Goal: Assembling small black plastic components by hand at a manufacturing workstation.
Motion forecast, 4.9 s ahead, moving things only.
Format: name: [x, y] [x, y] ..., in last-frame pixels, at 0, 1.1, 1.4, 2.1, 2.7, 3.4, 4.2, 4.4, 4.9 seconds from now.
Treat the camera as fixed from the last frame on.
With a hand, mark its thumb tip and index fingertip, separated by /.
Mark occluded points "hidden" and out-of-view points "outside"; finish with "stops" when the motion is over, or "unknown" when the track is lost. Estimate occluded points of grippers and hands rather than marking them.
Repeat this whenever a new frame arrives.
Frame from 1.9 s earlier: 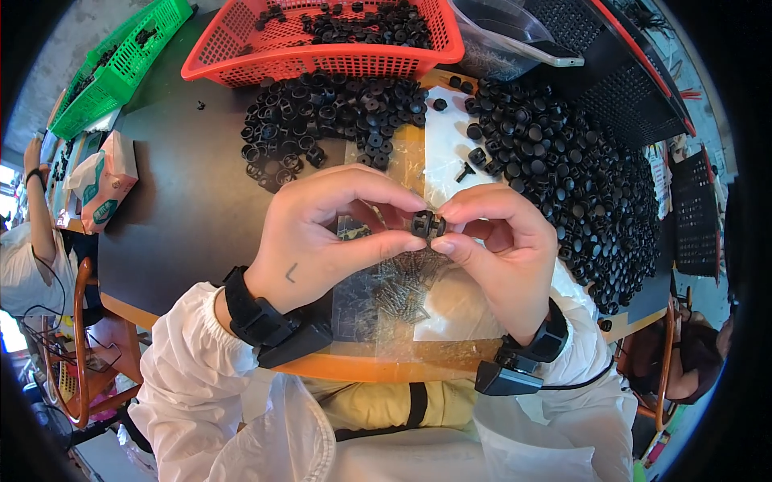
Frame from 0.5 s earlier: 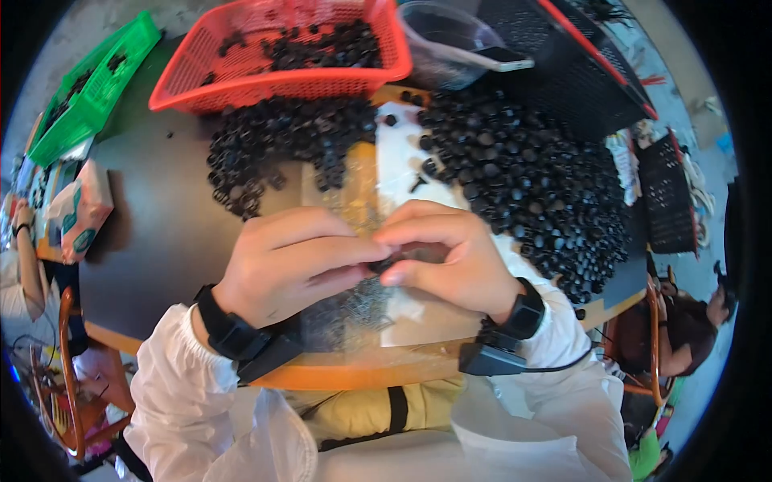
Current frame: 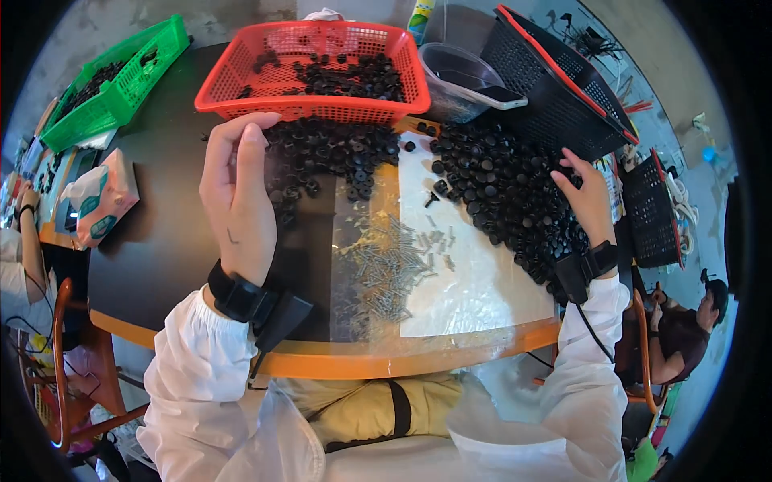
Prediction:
small black plastic cap: hidden [408, 182] [428, 197] [392, 235] [398, 239] [410, 220] [404, 226] [402, 227] [397, 237]
round black plastic housing: hidden hidden hidden hidden hidden hidden [379, 219] [381, 229] [383, 241]
thin metal pin: hidden hidden hidden [381, 224] [391, 238] [399, 221] [395, 224] [395, 227] hidden
left hand: [254, 131]/[270, 123] [358, 253]/[364, 241] [368, 229]/[370, 222] [367, 230]/[371, 211] [374, 248]/[383, 232] [311, 179]/[301, 152] [366, 235]/[383, 205] [371, 244]/[382, 213] [368, 249]/[384, 227]
right hand: [556, 170]/[559, 152] [414, 192]/[398, 172] [435, 205]/[420, 189] [395, 250]/[389, 222] [398, 252]/[386, 228] [408, 236]/[403, 207] [404, 241]/[407, 215] [401, 243]/[403, 217] [396, 251]/[398, 226]

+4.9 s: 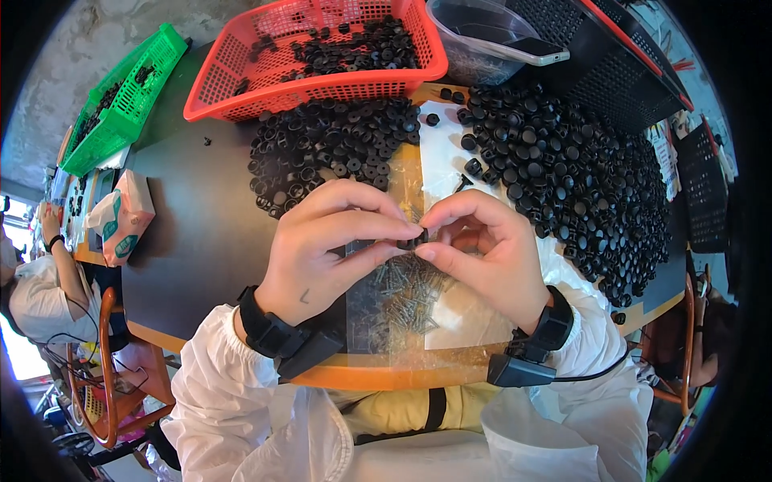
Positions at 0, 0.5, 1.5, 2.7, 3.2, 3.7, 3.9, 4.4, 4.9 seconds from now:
small black plastic cap: [422, 237] [427, 236] [427, 248] [426, 260] hidden hidden hidden hidden hidden
round black plastic housing: [407, 242] [401, 239] [412, 246] [415, 260] hidden hidden hidden hidden hidden
left hand: [391, 250]/[404, 227] [386, 247]/[403, 218] [400, 260]/[401, 217] [406, 257]/[422, 243] [419, 265]/[409, 247] [404, 256]/[430, 252] [382, 222]/[385, 212] [383, 225]/[387, 213] [382, 210]/[379, 201]
right hand: [421, 254]/[423, 223] [423, 256]/[428, 223] [429, 263]/[431, 233] [425, 281]/[407, 242] [422, 280]/[412, 254] [569, 114]/[574, 96] [513, 114]/[513, 96] [425, 128]/[425, 112] [425, 135]/[423, 118]

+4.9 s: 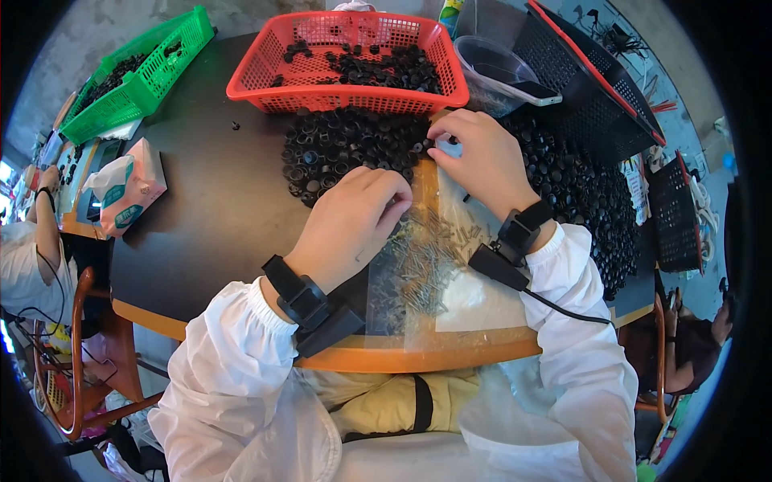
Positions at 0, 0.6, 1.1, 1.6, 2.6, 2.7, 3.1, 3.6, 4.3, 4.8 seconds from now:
small black plastic cap: [428, 145] [446, 203] [442, 220] [443, 216] [443, 211] [448, 206] [438, 211] [434, 217] stops
left hand: [400, 209]/[401, 200] [419, 220]/[430, 207] [419, 232]/[434, 222] [418, 229]/[435, 215] [411, 218]/[417, 175] [386, 197]/[395, 164] [364, 187]/[379, 161] [355, 168]/[364, 136] [357, 160]/[363, 137] [369, 168]/[372, 146]
right hand: [438, 151]/[438, 137] [450, 213]/[441, 199] [448, 229]/[441, 207] [447, 230]/[439, 200] [444, 226]/[440, 193] [448, 220]/[445, 193] [442, 225]/[437, 204] [438, 230]/[433, 210] stops

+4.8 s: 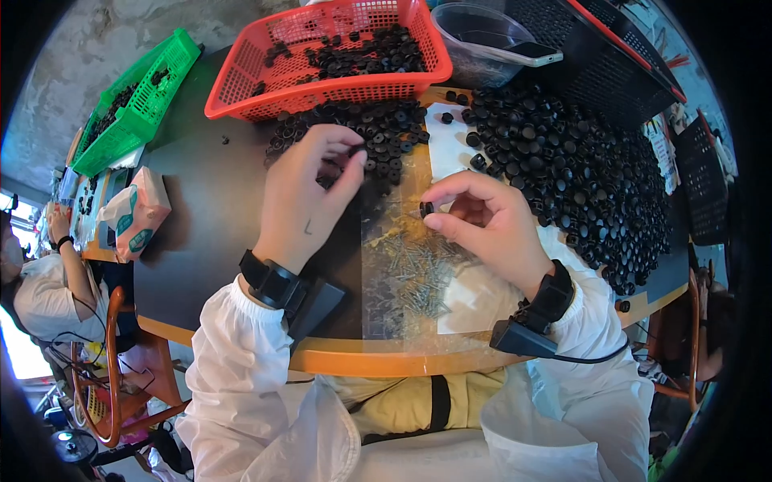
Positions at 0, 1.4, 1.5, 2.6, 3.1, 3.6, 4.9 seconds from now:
small black plastic cap: [426, 210] [428, 221] [427, 221] [431, 232] [434, 255] hidden hidden
round black plastic housing: [357, 151] [413, 223] [412, 223] [418, 230] [426, 256] hidden hidden
left hand: [356, 164]/[354, 140] [418, 251]/[404, 206] [418, 251]/[403, 207] [420, 253]/[413, 211] [411, 261]/[432, 234] [431, 249]/[428, 200] [408, 221]/[406, 211]
right hand: [429, 224]/[424, 201] [430, 238]/[427, 208] [430, 238]/[428, 209] [429, 246]/[421, 200] [435, 268]/[416, 240] [452, 229]/[434, 203] [444, 159]/[440, 136]

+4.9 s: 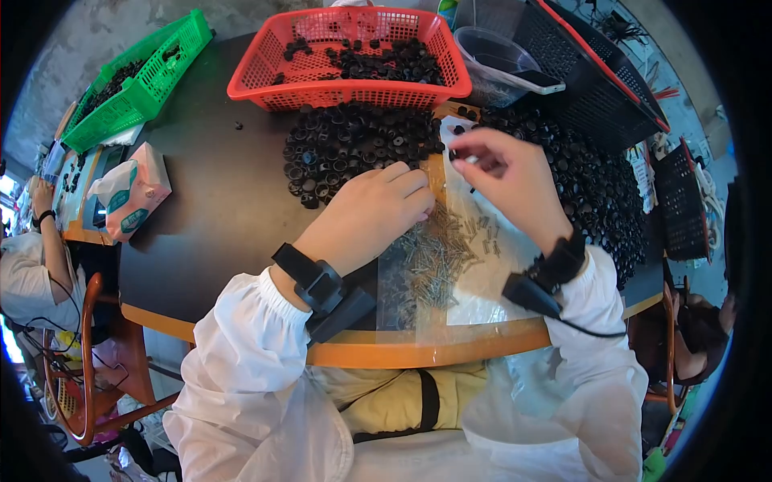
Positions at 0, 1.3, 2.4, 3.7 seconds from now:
small black plastic cap: [455, 154] [452, 204] [445, 216] [459, 203]
thin metal pin: hidden hidden [439, 212] [449, 199]
left hand: [421, 220]/[421, 211] [420, 199]/[432, 184] [430, 215]/[436, 201] [357, 158]/[351, 138]
right hand: [459, 166]/[457, 145] [460, 214]/[456, 192] [449, 232]/[456, 198] [468, 205]/[454, 185]

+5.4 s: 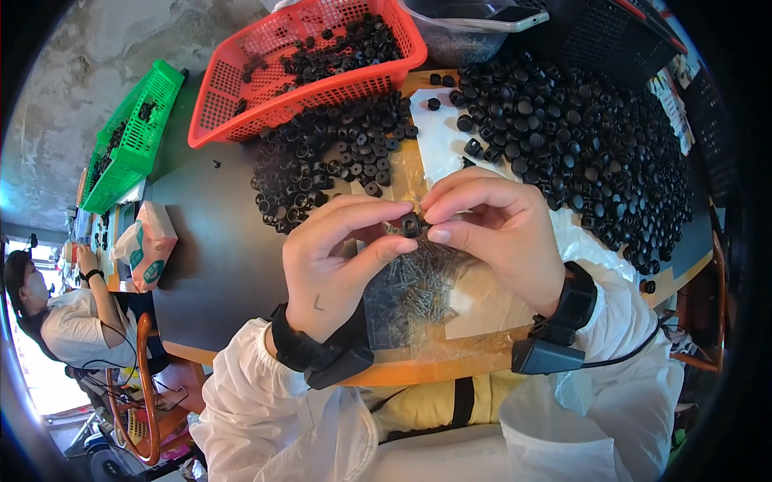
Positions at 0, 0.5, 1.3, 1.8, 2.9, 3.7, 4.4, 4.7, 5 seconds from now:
small black plastic cap: [422, 224] [427, 227] [426, 240] [422, 230] [420, 248] [426, 239] [419, 248] hidden hidden
round black plastic housing: [410, 225] [413, 225] [416, 234] [410, 230] [412, 245] [420, 237] [413, 248] hidden hidden
left hand: [410, 248]/[404, 203] [405, 240]/[406, 205] [402, 241]/[415, 217] [406, 248]/[395, 211] [394, 252]/[407, 226] [399, 254]/[410, 220] [403, 256]/[411, 234] [376, 219]/[365, 182] [404, 239]/[414, 233]
right hand: [436, 238]/[428, 215] [434, 240]/[430, 203] [434, 243]/[406, 199] [430, 241]/[416, 209] [433, 249]/[412, 223] [435, 241]/[401, 198] [432, 254]/[401, 215] [541, 109]/[542, 84] [539, 86]/[536, 64]

